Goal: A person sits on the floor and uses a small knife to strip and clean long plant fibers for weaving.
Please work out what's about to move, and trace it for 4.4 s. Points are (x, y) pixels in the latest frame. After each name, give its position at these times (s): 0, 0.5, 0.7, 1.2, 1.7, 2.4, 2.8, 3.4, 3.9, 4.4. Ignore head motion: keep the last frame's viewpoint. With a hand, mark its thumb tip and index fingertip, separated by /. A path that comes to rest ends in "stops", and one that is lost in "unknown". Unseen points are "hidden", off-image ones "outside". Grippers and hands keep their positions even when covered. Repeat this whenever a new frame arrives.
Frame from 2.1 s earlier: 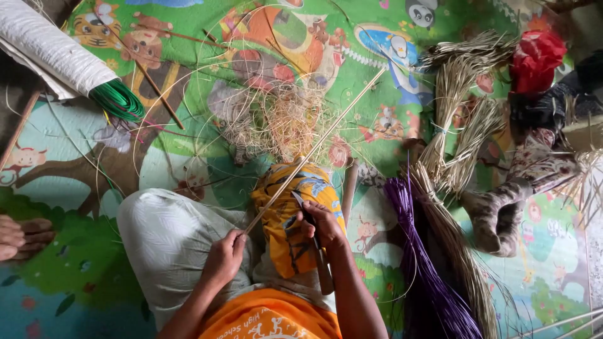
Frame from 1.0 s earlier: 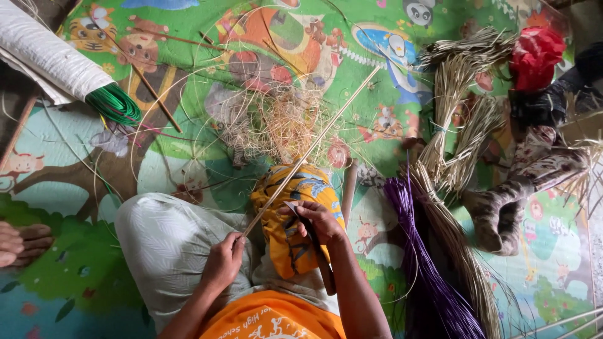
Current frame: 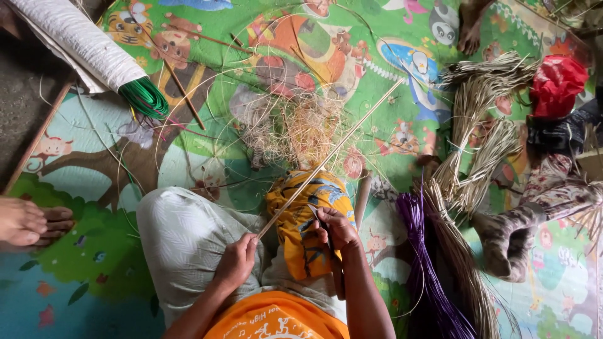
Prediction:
long pale plant fiber strip: (326, 159) (328, 160) (329, 159) (326, 160) (329, 161) (325, 159) (325, 160) (320, 154) (350, 143) (279, 227)
small knife with wooden handle: (333, 254) (332, 254) (333, 255) (333, 255) (334, 255) (333, 254) (336, 254) (331, 249) (313, 256) (349, 209)
left hand: (255, 243)/(256, 239) (256, 244)/(257, 241) (256, 244)/(257, 241) (256, 245)/(257, 241) (259, 246)/(258, 242) (256, 245)/(256, 240) (254, 244)/(254, 240) (251, 241)/(251, 236) (270, 234)/(272, 238) (229, 271)/(231, 278)
right hand: (322, 212)/(318, 214) (322, 214)/(318, 213) (323, 213)/(319, 214) (324, 212)/(320, 216) (324, 212)/(321, 216) (326, 212)/(321, 214) (328, 211)/(319, 214) (323, 207)/(312, 207) (291, 211)/(292, 207) (351, 168)/(352, 168)

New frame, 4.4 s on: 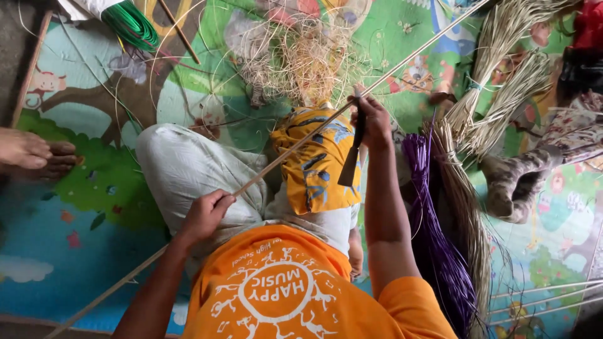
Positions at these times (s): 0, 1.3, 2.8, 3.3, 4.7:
long pale plant fiber strip: (281, 158) (312, 129) (350, 93) (349, 89) (324, 126)
small knife with wooden handle: (356, 143) (337, 167) (337, 161) (326, 186) (327, 182)
left hand: (231, 199)/(234, 205) (246, 193)/(249, 195) (252, 195)/(255, 197) (275, 177)/(276, 170) (262, 189)/(261, 183)
right hand: (361, 97)/(362, 98) (325, 118)/(325, 108) (336, 120)/(331, 113) (312, 140)/(310, 132) (311, 140)/(313, 135)

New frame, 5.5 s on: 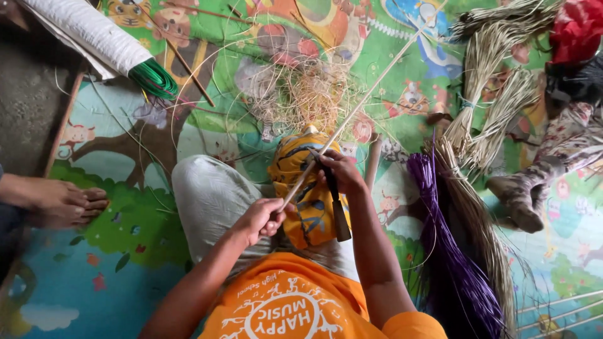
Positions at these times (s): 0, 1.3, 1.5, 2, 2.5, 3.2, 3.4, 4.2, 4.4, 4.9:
long pale plant fiber strip: (334, 137) (334, 153) (333, 152) (329, 158) (314, 179) (298, 191) (320, 172) (296, 192) (284, 204) (315, 175)
small knife with wooden handle: (334, 196) (345, 217) (342, 218) (342, 213) (345, 211) (344, 207) stops
left hand: (283, 199)/(283, 213) (314, 177)/(314, 175) (313, 177)/(313, 176) (305, 184)/(306, 183) (277, 218)/(279, 217) (246, 256)/(245, 247) (304, 192)/(304, 190) (268, 222)/(271, 217) (236, 253)/(242, 249) (309, 183)/(312, 176)
right hand: (319, 157)/(319, 152) (326, 177)/(323, 166) (324, 180)/(322, 169) (324, 175)/(323, 167) (324, 172)/(326, 165) stops

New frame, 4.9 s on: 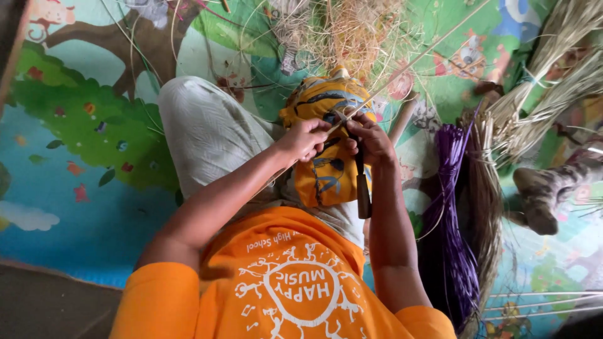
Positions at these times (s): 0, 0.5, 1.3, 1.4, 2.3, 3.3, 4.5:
long pale plant fiber strip: (334, 126) (323, 136) (316, 139) (331, 128) (275, 171) (275, 167) (282, 121)
small knife with wooden handle: (360, 168) (360, 169) (361, 168) (360, 168) (363, 166) (363, 166) (415, 136)
left hand: (326, 134)/(330, 126) (310, 146)/(317, 137) (309, 139)/(316, 138) (332, 131)/(335, 125) (216, 212)/(227, 204) (260, 178)/(270, 167) (226, 162)/(235, 154)
right hand: (348, 123)/(350, 112) (350, 126)/(355, 116) (351, 123)/(355, 115) (351, 123)/(356, 115) (352, 123)/(357, 116) (352, 123)/(352, 112) (403, 100)/(401, 100)

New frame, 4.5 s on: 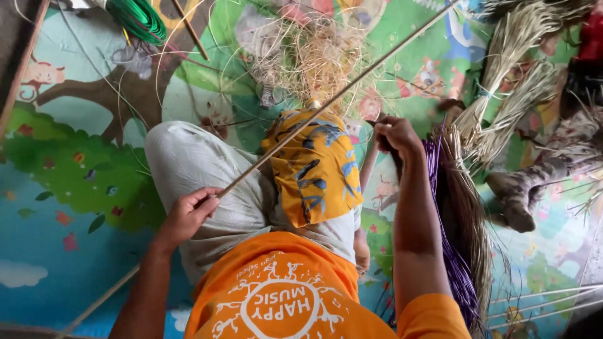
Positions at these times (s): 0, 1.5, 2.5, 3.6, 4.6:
long pale plant fiber strip: (267, 156) (275, 95) (326, 90) (342, 122) (263, 198)
small knife with wooden handle: (394, 156) (368, 175) (335, 193) (336, 188) (341, 185)
left hand: (217, 200)/(225, 192) (214, 182)/(218, 183) (267, 165)/(273, 162) (318, 147)/(314, 153) (186, 270)/(194, 278)
right hand: (377, 125)/(376, 125) (350, 122)/(346, 125) (325, 142)/(321, 142) (325, 146)/(325, 139) (332, 141)/(331, 143)

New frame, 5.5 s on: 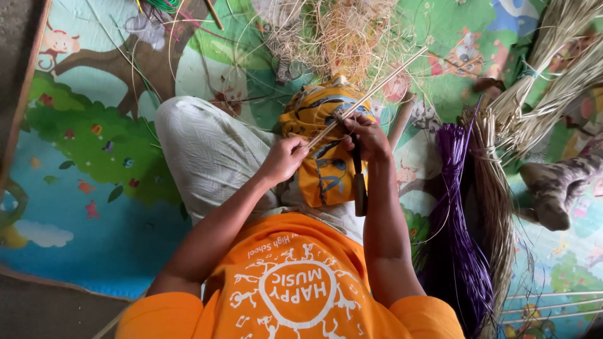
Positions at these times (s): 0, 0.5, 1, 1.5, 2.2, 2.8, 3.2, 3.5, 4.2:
long pale plant fiber strip: (311, 143) (257, 191) (268, 150) (290, 139) (244, 198) (293, 141) (301, 150) (295, 164) (249, 172)
small knife with wooden handle: (357, 167) (372, 152) (365, 159) (332, 173) (408, 137) (349, 177) (340, 185) (366, 166) (457, 116)
left hand: (308, 150)/(308, 155) (246, 203)/(254, 204) (269, 152)/(270, 154) (299, 138)/(297, 140) (236, 203)/(240, 201) (289, 147)/(292, 151) (298, 153)/(294, 159) (285, 171)/(284, 175) (228, 189)/(237, 193)
right hand: (346, 120)/(348, 116) (365, 103)/(374, 103) (355, 100)/(355, 98) (309, 127)/(307, 119) (411, 77)/(413, 74) (333, 126)/(331, 112) (317, 145)/(316, 129) (356, 115)/(355, 101) (502, 48)/(498, 39)

